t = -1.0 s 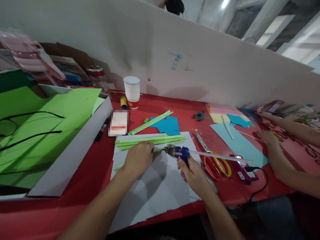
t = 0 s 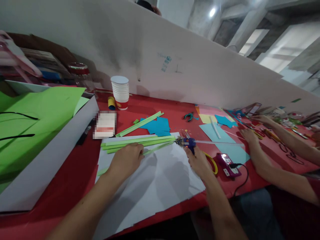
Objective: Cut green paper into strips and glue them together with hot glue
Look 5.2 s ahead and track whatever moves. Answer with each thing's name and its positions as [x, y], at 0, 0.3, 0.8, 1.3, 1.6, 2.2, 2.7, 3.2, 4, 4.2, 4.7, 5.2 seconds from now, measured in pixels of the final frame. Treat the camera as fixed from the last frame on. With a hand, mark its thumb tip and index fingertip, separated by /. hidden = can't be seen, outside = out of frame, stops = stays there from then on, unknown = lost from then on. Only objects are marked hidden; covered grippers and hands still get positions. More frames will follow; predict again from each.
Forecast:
blue hot glue gun: [190, 143] [196, 140] [196, 137] [198, 141] stops
light green paper strip: [144, 154] [144, 154] [146, 137] [151, 137] [149, 140] [142, 138] [146, 139] [142, 136] [153, 135] [159, 131] [149, 124] [133, 138]
left hand: [141, 155]/[140, 157] [140, 154]/[141, 157] [138, 140]/[142, 143] [142, 140]/[144, 144] [141, 141]/[143, 146] [134, 138]/[134, 143] [137, 140]/[140, 144] [135, 135]/[140, 133] [136, 137]/[139, 141] [128, 133]/[133, 137] [132, 132]/[129, 127] [146, 136]/[142, 135]

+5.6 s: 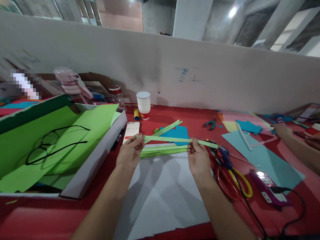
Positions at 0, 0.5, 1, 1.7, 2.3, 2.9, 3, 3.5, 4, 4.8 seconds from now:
light green paper strip: [173, 139] [164, 148] [161, 149] [157, 149] hidden hidden hidden hidden hidden hidden
light green paper strip: hidden hidden hidden hidden hidden [183, 147] [189, 149] [169, 123] [168, 130] [162, 169]
left hand: [143, 137]/[140, 136] [158, 147]/[161, 148] [159, 152]/[163, 149] [143, 143]/[144, 141] [141, 138]/[144, 139] [154, 147]/[158, 150] [156, 148]/[160, 149] [154, 142]/[157, 140] [159, 148]/[157, 152] [148, 172]/[152, 166]
right hand: [194, 139]/[194, 140] [189, 140]/[189, 140] [179, 150]/[178, 147] [181, 151]/[175, 145] [175, 150]/[169, 147] [180, 143]/[180, 145] [178, 144]/[177, 145] [171, 158]/[173, 157] [178, 155]/[176, 155] [225, 159]/[226, 159]

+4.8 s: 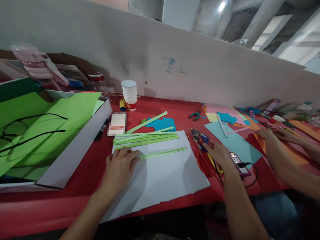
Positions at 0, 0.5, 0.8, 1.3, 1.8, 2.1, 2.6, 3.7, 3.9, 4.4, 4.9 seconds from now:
blue hot glue gun: [202, 139] [209, 133] [183, 149] [174, 149] [181, 144] [188, 140] [200, 135] [203, 139] stops
light green paper strip: [149, 155] [152, 150] [151, 151] [151, 150] [153, 151] [153, 151] [152, 151] [148, 145] [152, 137] [157, 131] [155, 133]
left hand: [135, 158]/[139, 154] [148, 153]/[151, 150] [147, 153]/[151, 150] [147, 154]/[150, 152] [145, 154]/[153, 149] [145, 154]/[152, 150] [145, 153]/[152, 150] [144, 145]/[147, 147] [148, 138]/[148, 142] [153, 133]/[155, 138] [150, 135]/[152, 138]
right hand: [205, 144]/[206, 145] [199, 144]/[198, 138] [179, 156]/[177, 157] [172, 154]/[173, 157] [179, 149]/[179, 150] [186, 144]/[187, 147] [196, 137]/[196, 142] [183, 141]/[181, 141] [155, 139]/[155, 137] [156, 133]/[159, 135] [157, 131]/[158, 135]

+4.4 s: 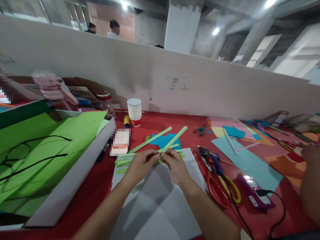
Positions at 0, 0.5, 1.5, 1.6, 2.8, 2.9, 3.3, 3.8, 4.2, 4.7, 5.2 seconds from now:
light green paper strip: [162, 152] [160, 153] [159, 156] [160, 156] [162, 156] [164, 154] [160, 155] [158, 158] [154, 161] [156, 158] [156, 156]
left hand: [158, 155]/[159, 159] [155, 157]/[157, 160] [151, 158]/[156, 160] [151, 157]/[156, 159] [155, 163]/[157, 164] [153, 163]/[154, 167] [155, 159]/[155, 164] [152, 162]/[151, 170] [151, 164]/[152, 171] [153, 160]/[154, 164] [156, 159]/[156, 161]
right hand: [161, 154]/[164, 156] [162, 152]/[163, 156] [160, 155]/[160, 159] [164, 152]/[165, 158] [159, 158]/[161, 163] [163, 155]/[166, 160] [165, 153]/[167, 156] [164, 152]/[164, 155] [182, 144]/[183, 146] [170, 155]/[171, 153] [159, 155]/[160, 160]

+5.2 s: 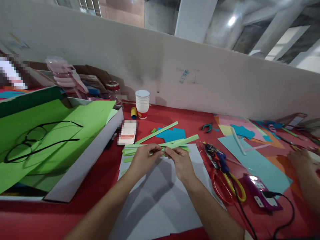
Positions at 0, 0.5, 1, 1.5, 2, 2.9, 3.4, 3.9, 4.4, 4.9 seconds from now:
blue hot glue gun: [218, 157] [218, 157] [218, 157] [218, 157] [218, 157] [208, 156] [202, 156] [191, 173] [180, 172] [179, 170]
light green paper strip: [162, 149] [160, 153] [156, 153] [156, 156] [149, 158] [160, 173] [158, 169] [155, 171] [154, 168] [155, 168]
left hand: [163, 152]/[163, 154] [159, 152]/[159, 158] [156, 151]/[159, 156] [158, 151]/[160, 156] [157, 153]/[160, 156] [161, 175]/[162, 169] [158, 168]/[161, 168] [146, 176]/[151, 173] [146, 174]/[152, 171] [146, 173]/[153, 171]
right hand: [166, 148]/[167, 153] [167, 148]/[167, 151] [171, 146]/[174, 151] [168, 148]/[170, 153] [180, 147]/[181, 149] unknown

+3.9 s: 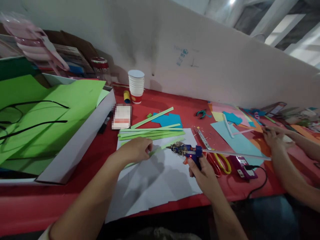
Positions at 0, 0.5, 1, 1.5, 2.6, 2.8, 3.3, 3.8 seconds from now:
blue hot glue gun: [189, 151] [179, 150] [177, 149] [181, 145] [196, 139] [198, 138] [206, 128] [210, 131]
light green paper strip: [153, 153] [152, 150] [152, 149] [152, 150] [153, 151] [154, 151] [157, 142] [164, 131]
left hand: [144, 156]/[149, 154] [144, 155]/[150, 152] [144, 154]/[151, 152] [143, 154]/[151, 153] [145, 155]/[153, 152] [144, 155]/[152, 152] [151, 141]/[153, 145] [157, 133]/[158, 138]
right hand: [188, 159]/[187, 158] [178, 159]/[178, 153] [177, 156]/[177, 152] [181, 152]/[182, 148] [195, 145]/[197, 140] [199, 145]/[200, 141] [205, 131]/[206, 134] [159, 131]/[157, 130]

